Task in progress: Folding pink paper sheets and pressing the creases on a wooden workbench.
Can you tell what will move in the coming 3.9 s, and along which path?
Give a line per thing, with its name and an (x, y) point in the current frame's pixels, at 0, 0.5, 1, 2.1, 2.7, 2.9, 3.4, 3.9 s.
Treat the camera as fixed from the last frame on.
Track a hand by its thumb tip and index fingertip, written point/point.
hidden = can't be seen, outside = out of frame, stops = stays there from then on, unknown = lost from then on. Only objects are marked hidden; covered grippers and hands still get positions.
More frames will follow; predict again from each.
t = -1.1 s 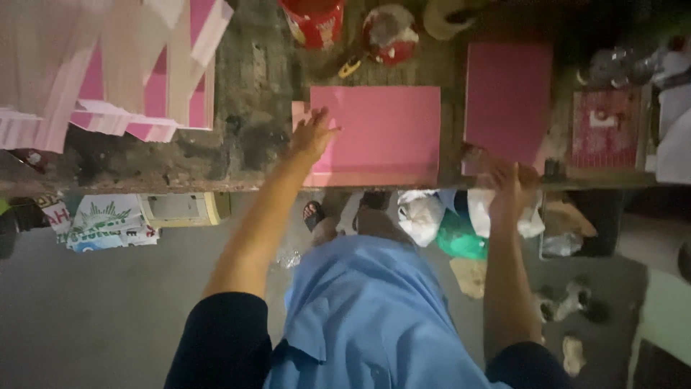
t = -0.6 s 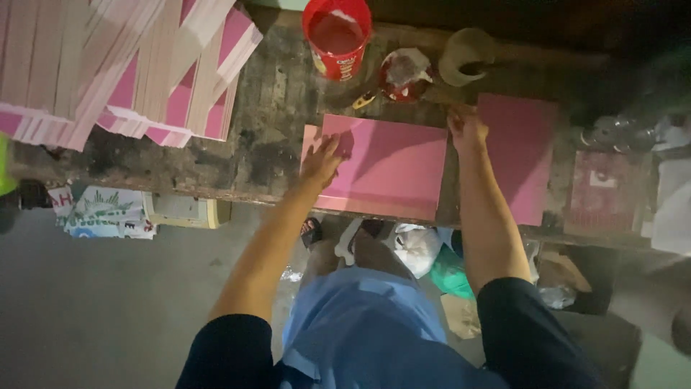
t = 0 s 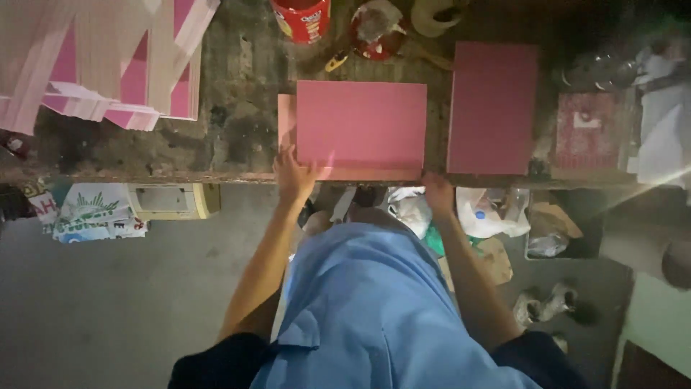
left hand: (319, 163)/(296, 143) (323, 177)/(316, 151) (339, 185)/(340, 156) (347, 186)/(348, 157) stops
right hand: (431, 172)/(428, 175) (417, 181)/(422, 175) (414, 184)/(417, 179) (413, 185)/(414, 179) (422, 179)/(427, 182) (420, 178)/(426, 182) (420, 177)/(420, 178) (412, 174)/(404, 176)

